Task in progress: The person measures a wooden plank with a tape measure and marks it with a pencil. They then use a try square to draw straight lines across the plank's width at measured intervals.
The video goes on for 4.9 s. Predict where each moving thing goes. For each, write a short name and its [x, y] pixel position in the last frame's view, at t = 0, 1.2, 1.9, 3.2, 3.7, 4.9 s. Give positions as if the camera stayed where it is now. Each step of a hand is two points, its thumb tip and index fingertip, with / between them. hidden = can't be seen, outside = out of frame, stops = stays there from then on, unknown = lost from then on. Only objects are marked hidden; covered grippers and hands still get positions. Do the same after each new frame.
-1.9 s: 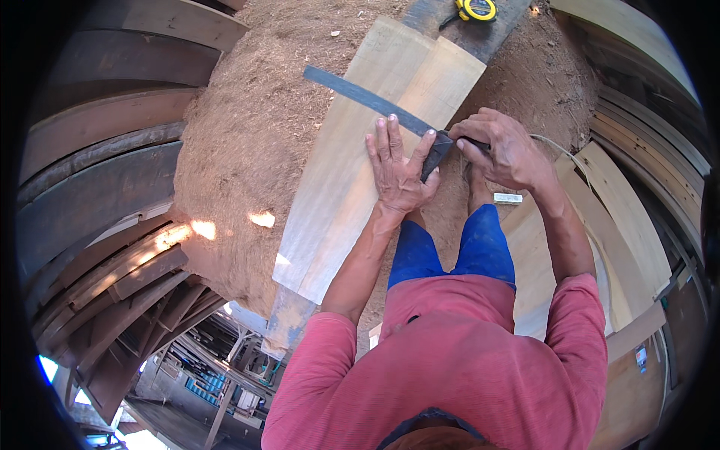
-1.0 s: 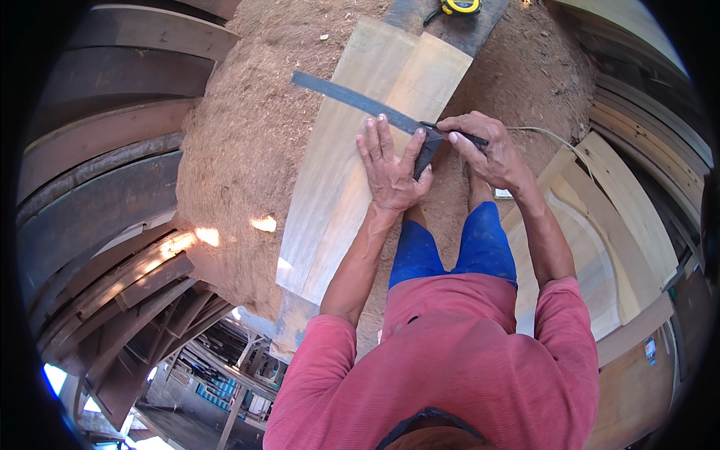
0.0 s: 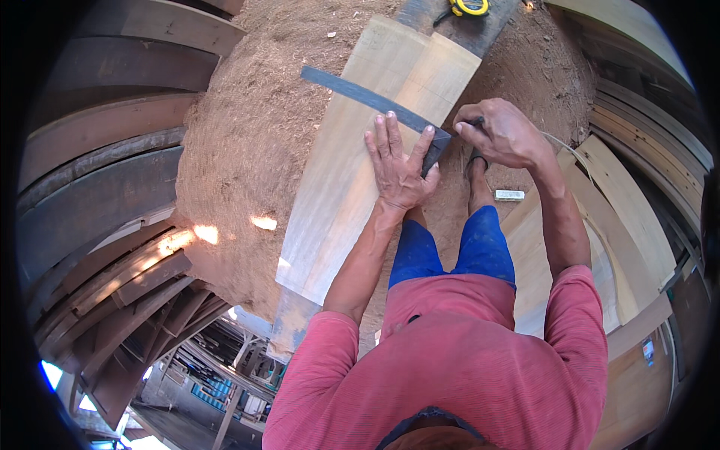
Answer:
metal try square: [394, 110] [398, 120] [397, 118] [396, 115] [460, 44] outside
black pencil: [475, 121] [453, 147] [453, 147] [451, 142] [502, 78] [538, 41]
left hand: [432, 167]/[433, 127] [429, 167]/[429, 129] [429, 168]/[429, 129] [429, 167]/[418, 126] [421, 160]/[393, 120] [431, 164]/[405, 122]
right hand: [461, 127]/[458, 124] [437, 144]/[436, 154] [443, 140]/[439, 143] [442, 140]/[435, 147] [488, 72]/[478, 83] [533, 3]/[530, 4]

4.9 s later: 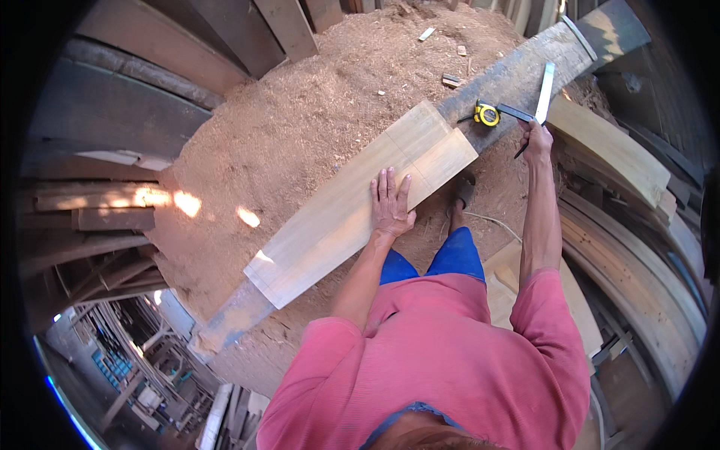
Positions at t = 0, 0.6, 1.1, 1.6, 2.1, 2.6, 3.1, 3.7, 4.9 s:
metal try square: [542, 103] [528, 94] stops
black pencil: [522, 148] hidden hidden [484, 124] [467, 142] [454, 142] [456, 143] [458, 146] [461, 144]
left hand: [412, 214]/[408, 176] [413, 212]/[407, 174] [387, 198]/[363, 177] unknown
right hand: [531, 121]/[528, 121] [469, 123]/[485, 99] [480, 121]/[487, 125] [473, 117]/[471, 116] [453, 129]/[454, 119] [442, 136]/[444, 133] [443, 137]/[444, 134] [445, 137]/[447, 137] [450, 137]/[450, 136]

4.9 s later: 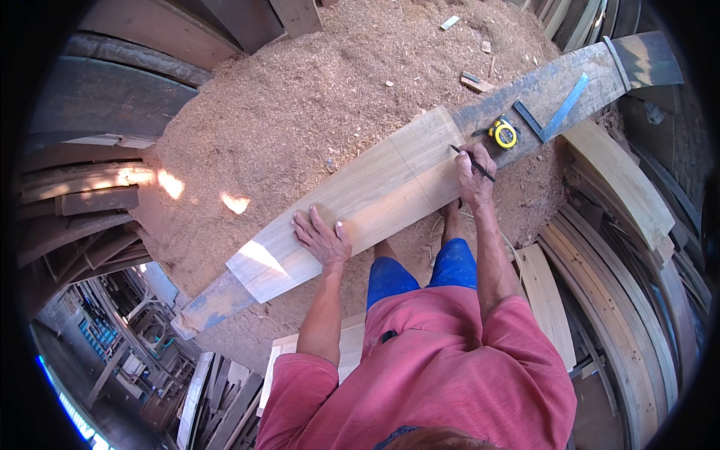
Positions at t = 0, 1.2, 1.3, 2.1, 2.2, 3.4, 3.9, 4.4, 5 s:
black pencil: [472, 163] [472, 166] [473, 166] [472, 165] [499, 168] [383, 248] [331, 279] [382, 214] [373, 216]
yellow and black tape measure: [504, 135] [504, 135] [504, 135] [504, 135] [504, 135] [373, 251] [317, 282] [379, 206] [372, 207]
right hand: [461, 153]/[461, 151] [460, 158]/[461, 155] [461, 158]/[462, 155] [462, 156]/[459, 153] [484, 142]/[480, 135] [370, 261]/[366, 235] [323, 283]/[317, 270] [372, 214]/[374, 205] [364, 216]/[367, 207]

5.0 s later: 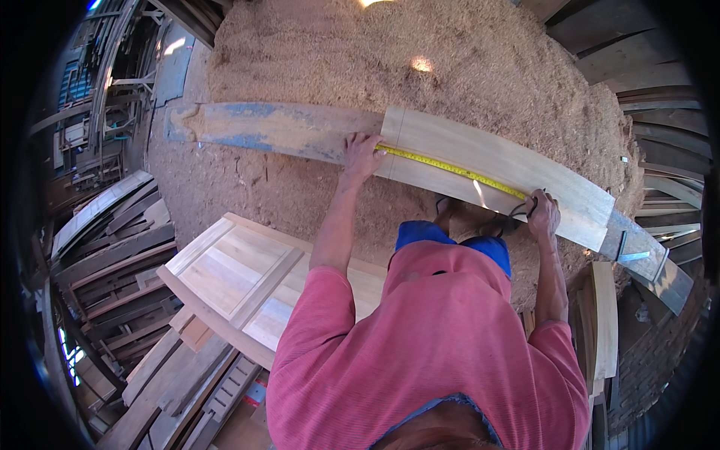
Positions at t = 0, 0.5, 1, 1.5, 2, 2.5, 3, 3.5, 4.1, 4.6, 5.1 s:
black pencil: [533, 206] [533, 205] [533, 203] [533, 203] [532, 203] [521, 205] [579, 228] [585, 228] [585, 227] [600, 238] [597, 241]
yellow and black tape measure: [534, 200] [534, 199] [533, 198] [533, 199] [533, 198] [530, 199] [578, 223] [589, 222] [590, 222] [597, 232] [601, 237]
left hand: [382, 154]/[381, 142] [382, 151]/[381, 147] [384, 151]/[381, 145] [383, 150]/[381, 146] [381, 151]/[379, 144] [371, 150]/[368, 143] [346, 149]/[345, 142] [334, 147]/[331, 141] [330, 148]/[327, 143] stops
right hand: [528, 200]/[534, 198] [528, 198]/[535, 197] [530, 198]/[535, 195] [529, 198]/[535, 195] [529, 198]/[534, 195] [522, 198]/[528, 195] [574, 221]/[579, 217] [583, 220]/[588, 216] [582, 223]/[588, 217] [595, 229]/[601, 225] [593, 236]/[597, 230]

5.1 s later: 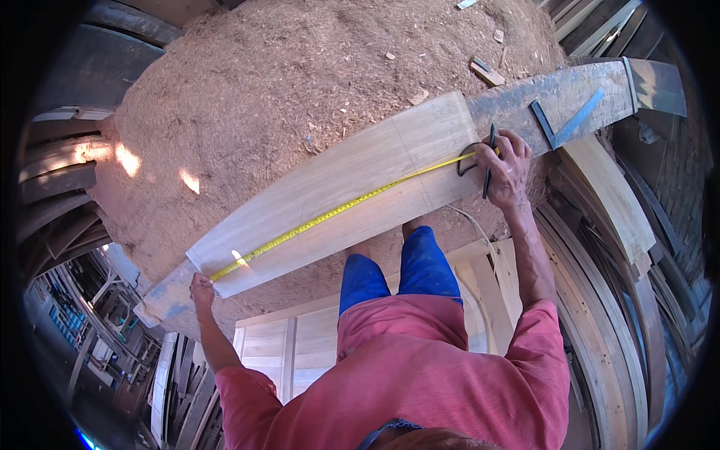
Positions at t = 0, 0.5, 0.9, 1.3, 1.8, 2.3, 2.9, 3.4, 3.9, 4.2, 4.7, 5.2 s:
black pencil: [489, 163] [485, 162] [484, 162] [484, 162] [461, 161] [448, 158] [457, 147] [460, 144] [459, 145] [457, 144] [458, 146] [448, 154]
yellow and black tape measure: [494, 150] [489, 150] [488, 149] [489, 149] [461, 156] [431, 159] [436, 150] [439, 147] [438, 148] [437, 148] [437, 149] [427, 158]
left hand: [210, 280]/[205, 279] [209, 280]/[205, 279] [209, 279]/[205, 279] [210, 278]/[206, 278] [217, 270]/[214, 266] [227, 269]/[221, 267] stops
right hand: [478, 161]/[478, 148] [477, 165]/[478, 152] [478, 163]/[479, 157] [481, 162]/[479, 158] [457, 159]/[456, 149] [437, 153]/[441, 134] [445, 145]/[445, 131] [449, 144]/[448, 131] [450, 143]/[448, 131] [449, 145]/[447, 132] [449, 144]/[448, 133] [438, 150]/[438, 140]

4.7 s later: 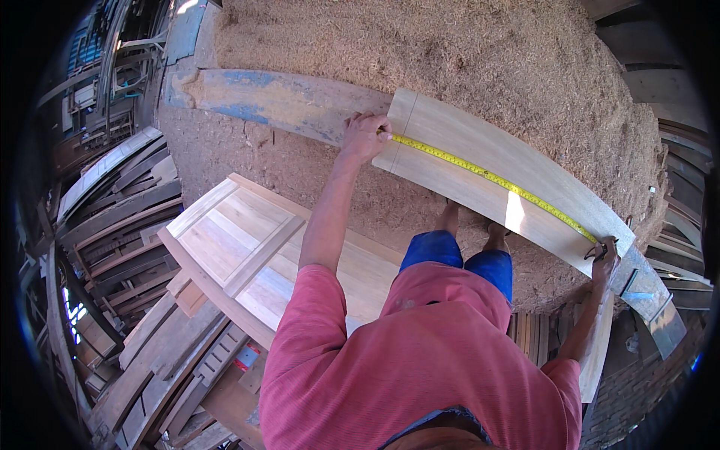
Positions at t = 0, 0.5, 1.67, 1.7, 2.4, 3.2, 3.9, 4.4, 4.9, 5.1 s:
light wooden plank: [519, 175] [519, 175] [519, 175] [519, 175] [519, 175] [519, 175] [519, 175] [516, 174] [518, 175] [514, 190]
black pencil: [602, 250] [599, 249] [609, 269] [609, 269] [605, 270] [600, 272] [588, 290] hidden hidden hidden
yellow and black tape measure: [604, 244] [602, 244] [623, 270] [623, 270] [619, 271] [613, 278] [623, 284] stops
left hand: [387, 137]/[385, 132] [381, 135]/[379, 129] [329, 123]/[328, 120] [328, 123]/[328, 120] [333, 121]/[333, 117] [540, 204]/[551, 177] [518, 204]/[532, 156] [480, 194]/[515, 181] [511, 166]/[520, 123] [500, 184]/[509, 141]
right hand: [599, 244]/[604, 239] [598, 243]/[601, 238] [605, 262]/[614, 257] [605, 263]/[613, 257] [602, 266]/[609, 261] [600, 266]/[604, 264] [596, 279]/[590, 276] [568, 238]/[559, 236] [559, 233]/[549, 228] [557, 237]/[550, 229]

